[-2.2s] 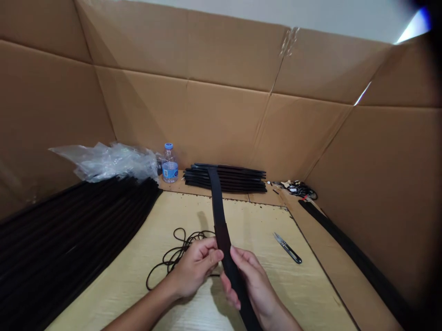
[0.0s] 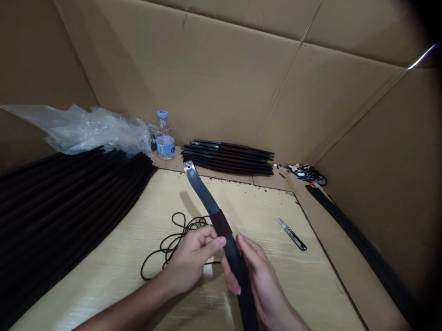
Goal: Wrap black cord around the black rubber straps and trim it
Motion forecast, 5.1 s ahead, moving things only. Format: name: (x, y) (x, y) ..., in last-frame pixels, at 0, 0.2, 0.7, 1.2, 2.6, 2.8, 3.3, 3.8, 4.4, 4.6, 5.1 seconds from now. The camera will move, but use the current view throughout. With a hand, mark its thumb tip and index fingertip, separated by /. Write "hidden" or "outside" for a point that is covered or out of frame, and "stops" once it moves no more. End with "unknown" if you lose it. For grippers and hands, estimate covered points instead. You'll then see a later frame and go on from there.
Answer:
black rubber strap: (229, 243) (224, 241) (223, 237) (219, 233) (216, 241) (219, 237) (221, 232) (220, 235) (222, 235) (222, 245) (220, 242)
black cord: (174, 242) (172, 241) (174, 249) (178, 255) (181, 259) (180, 267) (179, 272) (180, 273) (179, 275) stops
left hand: (226, 237)/(220, 249) (221, 232)/(216, 245) (216, 233)/(213, 250) (212, 226)/(204, 246) (217, 236)/(210, 250) (216, 228)/(205, 247) (218, 227)/(208, 247) (216, 227)/(203, 248) (220, 232)/(209, 251) (223, 241)/(210, 256) (225, 242)/(223, 248)
right hand: (236, 234)/(228, 252) (228, 252)/(226, 243) (236, 243)/(232, 249) (232, 246)/(222, 239) (221, 268)/(223, 254) (227, 258)/(227, 253) (229, 250)/(227, 243) (227, 261)/(227, 251) (234, 244)/(227, 244) (223, 270)/(222, 254) (220, 263)/(223, 243)

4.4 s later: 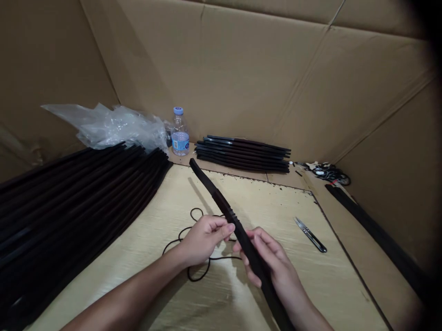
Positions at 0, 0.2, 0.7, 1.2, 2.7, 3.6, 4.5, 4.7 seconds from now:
black rubber strap: (238, 229) (238, 238) (236, 235) (234, 235) (223, 223) (234, 227) (230, 228) (234, 226)
left hand: (236, 225)/(225, 243) (240, 235)/(226, 248) (242, 235)/(239, 241) unknown
right hand: (251, 238)/(242, 238) (240, 262)/(237, 247) (237, 255)/(238, 237) (236, 265)/(238, 247) (236, 253)/(235, 240) (237, 261)/(238, 250) (234, 260)/(232, 240) (233, 267)/(236, 246)

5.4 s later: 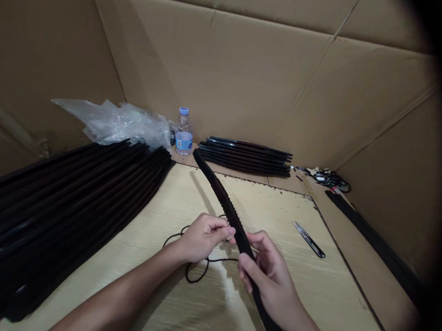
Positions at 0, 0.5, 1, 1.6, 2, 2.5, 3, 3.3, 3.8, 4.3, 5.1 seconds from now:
black rubber strap: (237, 227) (237, 225) (234, 223) (239, 222) (232, 222) (232, 221) (239, 219) (241, 222) (241, 221) (242, 200) (242, 207)
black cord: (197, 262) (197, 261) (195, 263) (196, 263) (196, 262) (196, 261) (195, 257) (195, 262) (194, 270) (210, 246) (204, 258)
left hand: (236, 231)/(231, 245) (237, 233)/(223, 249) (240, 238)/(232, 251) (238, 234)/(224, 252) (241, 243)/(232, 253) (243, 240)/(234, 248) (244, 238)/(241, 240) (245, 234)/(238, 240) (247, 228)/(242, 231) (246, 196)/(239, 205) (243, 203)/(235, 210)
right hand: (242, 253)/(240, 245) (235, 262)/(238, 246) (235, 256)/(238, 250) (236, 260)/(240, 251) (235, 256)/(235, 242) (233, 259)/(241, 230) (237, 251)/(241, 244) (248, 235)/(246, 247) (246, 222)/(238, 235) (245, 191)/(235, 215) (251, 197)/(234, 218)

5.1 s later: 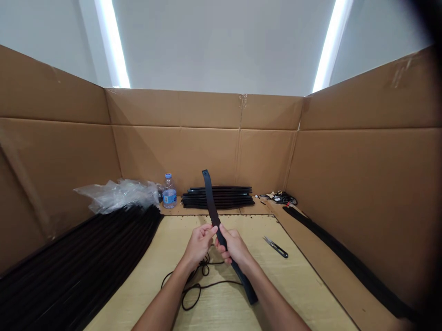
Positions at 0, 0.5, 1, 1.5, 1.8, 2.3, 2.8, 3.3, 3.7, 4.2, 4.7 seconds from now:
left hand: (217, 227)/(215, 237) (218, 227)/(215, 236) (218, 230)/(210, 234) (221, 232)/(218, 238) (223, 232)/(218, 240) (215, 229)/(211, 238) (209, 224)/(203, 233) (212, 225)/(207, 236) (210, 224)/(207, 234) (209, 223)/(204, 235) (213, 226)/(210, 237)
right hand: (221, 221)/(216, 243) (222, 223)/(216, 248) (218, 239)/(218, 242) (222, 228)/(219, 237) (224, 227)/(220, 238) (215, 246)/(215, 241) (218, 237)/(214, 228) (213, 247)/(218, 237) (216, 238)/(215, 232) (217, 233)/(217, 236) (214, 241)/(220, 235)

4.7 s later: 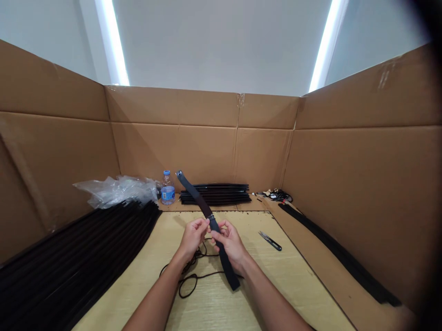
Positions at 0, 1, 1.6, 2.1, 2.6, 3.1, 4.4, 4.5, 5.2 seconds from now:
right hand: (210, 233)/(216, 229) (215, 226)/(217, 226) (215, 226)/(217, 228) (221, 219)/(217, 232) (221, 217)/(218, 232) (211, 241)/(215, 236) (210, 234)/(212, 230) (209, 235)/(214, 232) (217, 223)/(217, 228)

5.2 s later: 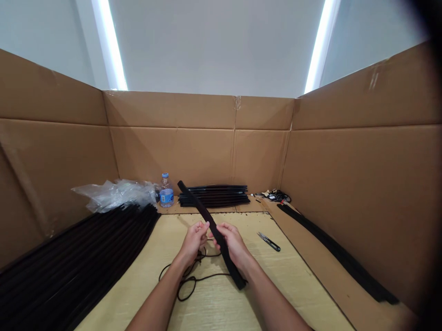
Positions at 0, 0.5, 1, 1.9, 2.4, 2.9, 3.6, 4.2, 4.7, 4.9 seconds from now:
black rubber strap: (215, 231) (210, 232) (209, 230) (208, 232) (207, 231) (206, 231) (207, 235) (213, 235) (212, 237) (212, 242)
black cord: (193, 273) (192, 273) (192, 274) (192, 273) (191, 275) (191, 275) (191, 275) (193, 282) stops
left hand: (210, 223)/(204, 232) (205, 224)/(203, 231) (204, 223)/(202, 229) (203, 225)/(198, 233) (202, 225)/(198, 234) (202, 225)/(200, 233) (203, 225)/(204, 235) (209, 229)/(209, 239) stops
right hand: (215, 225)/(216, 230) (208, 247)/(212, 231) (209, 238)/(208, 233) (207, 255)/(210, 231) (205, 239)/(209, 232) (206, 236)/(209, 235) (208, 239)/(207, 240) (210, 237)/(214, 237) (210, 238)/(213, 236) (206, 250)/(208, 244)

